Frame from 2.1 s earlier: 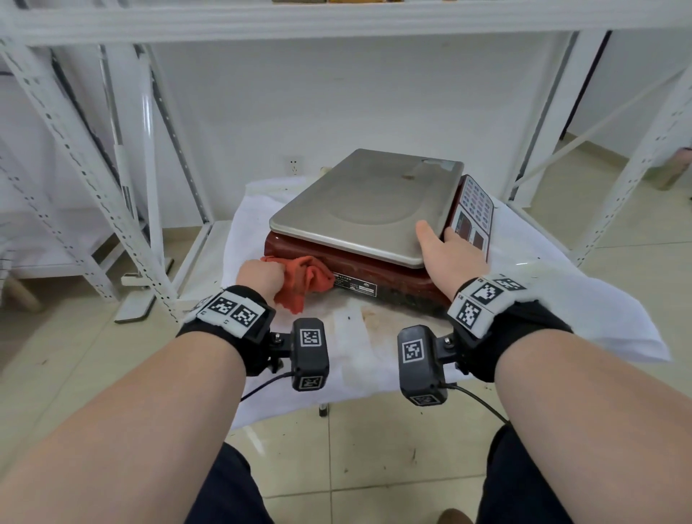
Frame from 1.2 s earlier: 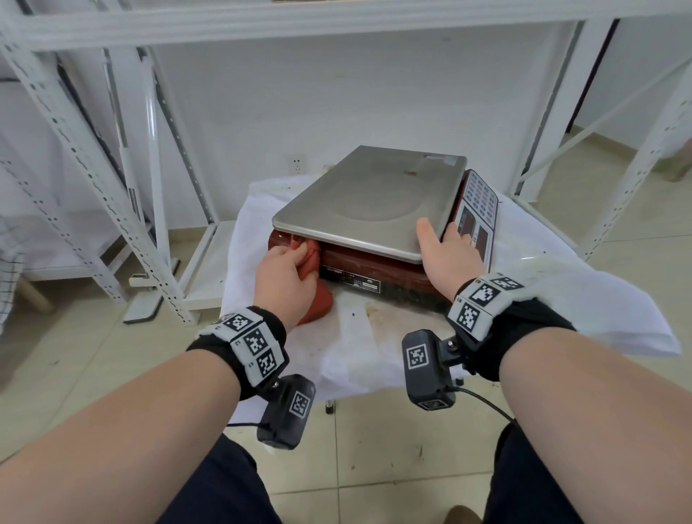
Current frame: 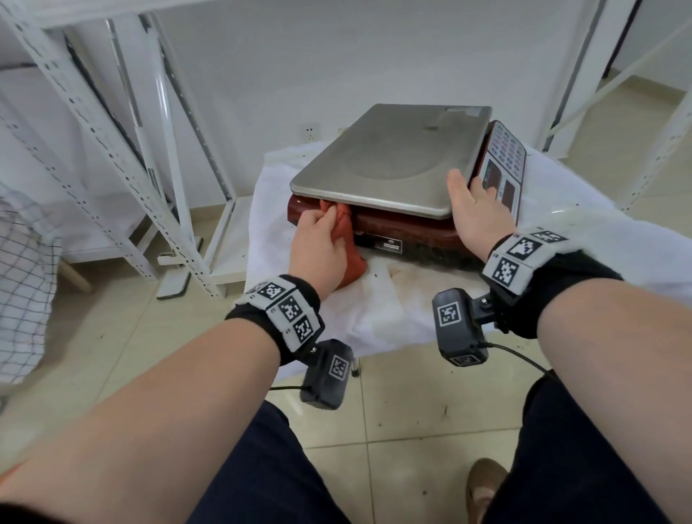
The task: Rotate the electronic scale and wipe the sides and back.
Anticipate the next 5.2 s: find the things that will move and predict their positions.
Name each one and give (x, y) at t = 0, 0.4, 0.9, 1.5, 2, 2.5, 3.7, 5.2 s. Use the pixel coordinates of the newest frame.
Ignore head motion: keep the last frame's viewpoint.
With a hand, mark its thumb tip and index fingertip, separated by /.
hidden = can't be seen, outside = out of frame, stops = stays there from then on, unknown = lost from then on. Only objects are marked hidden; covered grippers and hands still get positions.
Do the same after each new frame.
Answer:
red cleaning cloth: (345, 244) (362, 244) (393, 236) (425, 239) (450, 241) (480, 246) (495, 272) (347, 248)
left hand: (335, 238)/(340, 211) (351, 238)/(361, 210) (385, 240)/(398, 223) (422, 245)/(426, 241) (441, 249)/(447, 239) (459, 266)/(473, 245) (461, 280)/(471, 281) (334, 238)/(345, 209)
right hand: (452, 170)/(473, 178) (453, 170)/(474, 178) (457, 169)/(471, 177) (473, 181)/(471, 185) (477, 166)/(475, 185) (478, 155)/(465, 186) (479, 166)/(471, 203) (469, 168)/(465, 198)

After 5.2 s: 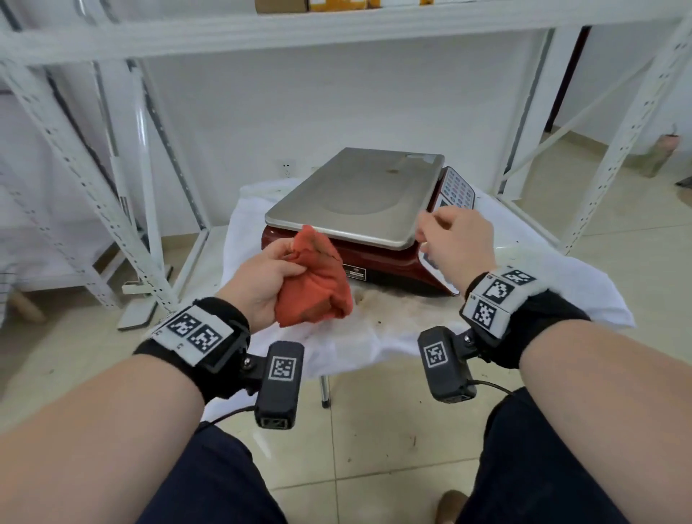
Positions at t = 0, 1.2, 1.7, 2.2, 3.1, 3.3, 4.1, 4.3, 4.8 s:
red cleaning cloth: (315, 280) (322, 300) (315, 291) (297, 281) (281, 264) (294, 263) (335, 279) (329, 276) (338, 278)
left hand: (303, 270)/(313, 245) (280, 240)/(326, 278) (305, 262)/(336, 280) (291, 264)/(311, 262) (275, 261)/(286, 261) (292, 265)/(300, 261) (337, 281)/(352, 277) (334, 281)/(354, 271) (345, 282)/(361, 274)
right hand: (420, 212)/(419, 238) (335, 271)/(311, 264) (300, 262)/(308, 230) (320, 255)/(327, 247) (401, 214)/(414, 210) (405, 217)/(409, 233) (403, 209)/(410, 229) stops

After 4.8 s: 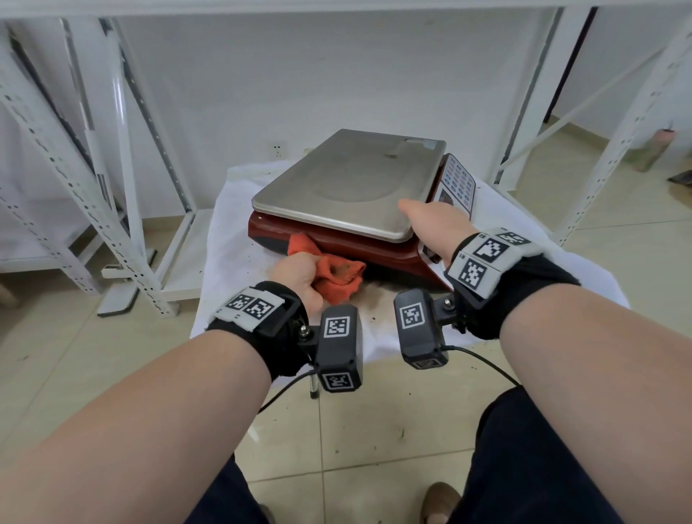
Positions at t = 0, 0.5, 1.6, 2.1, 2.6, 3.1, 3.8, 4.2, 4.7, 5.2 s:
red cleaning cloth: (330, 271) (348, 277) (323, 254) (358, 260) (376, 271) (397, 272) (397, 305) (368, 336) (336, 296) (318, 277)
left hand: (337, 275)/(355, 267) (352, 280)/(367, 271) (314, 258)/(327, 261) (349, 265)/(372, 246) (369, 272)/(392, 252) (376, 281)/(409, 263) (378, 292)/(402, 296) (359, 331)/(382, 341) (330, 292)/(361, 276) (303, 262)/(321, 268)
right hand: (406, 201)/(412, 218) (410, 200)/(411, 223) (407, 202)/(414, 221) (410, 201)/(416, 215) (417, 203)/(415, 214) (425, 208)/(421, 218) (425, 212)/(423, 230) (425, 224)/(420, 242) (415, 217)/(401, 227) (363, 260)/(354, 253)

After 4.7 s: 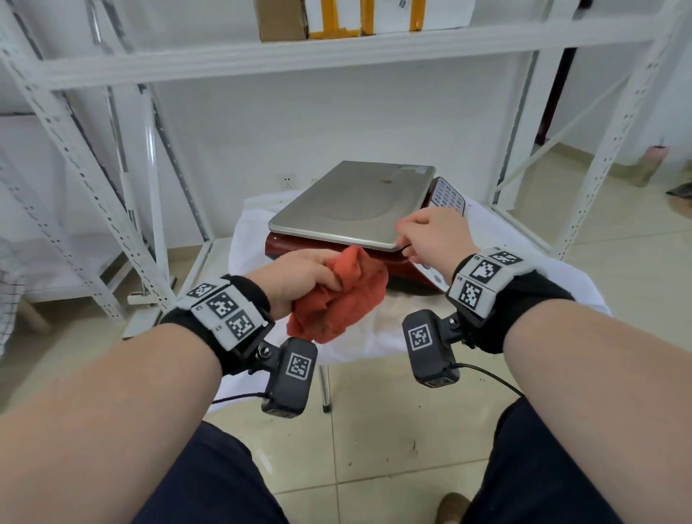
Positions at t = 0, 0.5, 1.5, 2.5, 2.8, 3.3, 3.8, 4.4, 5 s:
red cleaning cloth: (341, 294) (326, 280) (326, 286) (310, 319) (308, 327) (305, 330) (287, 343) (281, 307) (273, 250)
left hand: (336, 291)/(361, 277) (313, 269)/(328, 272) (296, 286)/(315, 251) (267, 334)/(276, 313) (278, 301)/(272, 319) (244, 334)/(264, 312) (245, 308)/(243, 317) (217, 285)/(229, 278) (154, 140)/(180, 129)
right hand: (404, 229)/(392, 237) (363, 265)/(355, 259) (352, 255)/(346, 247) (371, 308)/(359, 304) (355, 308)/(360, 320) (340, 310)/(348, 313) (316, 301)/(327, 309) (328, 258)/(319, 262) (345, 133)/(347, 128)

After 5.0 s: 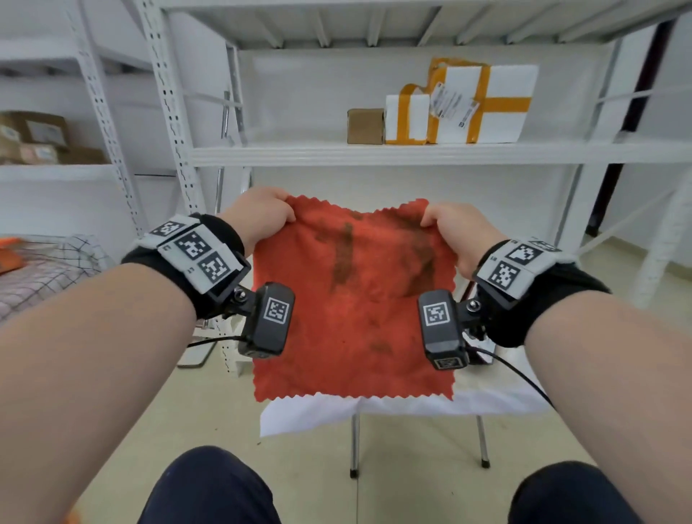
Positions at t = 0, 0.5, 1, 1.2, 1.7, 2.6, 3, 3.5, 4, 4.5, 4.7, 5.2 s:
red cleaning cloth: (354, 303) (353, 342) (353, 380) (352, 381) (347, 378) (364, 313) (363, 323) (321, 323) (370, 340) (390, 404) (388, 367) (390, 328)
left hand: (289, 218)/(305, 212) (306, 281)/(316, 275) (296, 388)/(312, 388) (307, 359)/(308, 357) (309, 356)/(309, 348) (355, 280)/(380, 308) (369, 327)/(375, 311) (323, 320)/(324, 329) (374, 348)/(378, 355) (368, 383)/(399, 404) (364, 362)/(400, 370) (376, 330)/(407, 316)
right hand: (418, 226)/(421, 224) (409, 297)/(410, 290) (425, 378)/(411, 381) (410, 359)/(402, 361) (375, 362)/(390, 362) (369, 295)/(364, 298) (367, 304)/(365, 308) (407, 299)/(406, 293) (417, 309)/(410, 304) (423, 309)/(418, 307) (423, 310)/(419, 309) (458, 295)/(456, 290)

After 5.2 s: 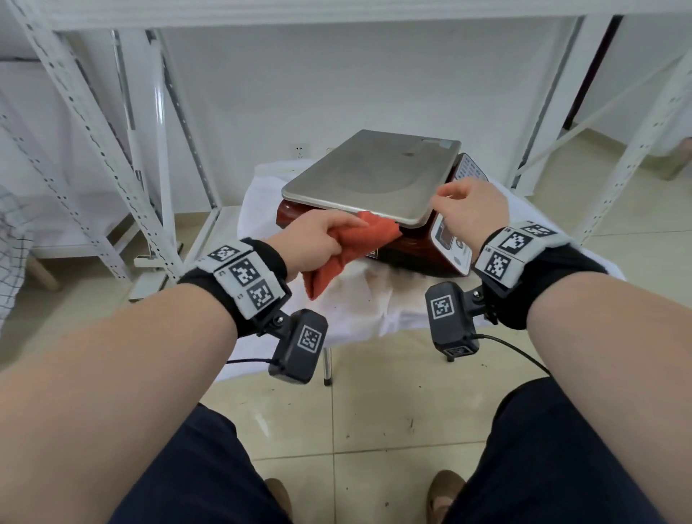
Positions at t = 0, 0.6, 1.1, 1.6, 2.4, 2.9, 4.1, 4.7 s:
red cleaning cloth: (348, 245) (398, 232) (408, 239) (444, 253) (398, 248) (453, 244) (357, 237) (319, 227)
left hand: (331, 250)/(369, 229) (395, 257)/(416, 231) (399, 262)/(428, 229) (424, 278)/(464, 270) (403, 278)/(412, 275) (417, 273)/(456, 268) (371, 264)/(371, 263) (336, 243)/(340, 237)
right hand: (434, 196)/(430, 191) (456, 224)/(439, 218) (455, 230)/(446, 223) (459, 228)/(446, 225) (462, 228)/(452, 223) (442, 247)/(448, 235) (462, 226)/(455, 223) (447, 213)/(443, 216)

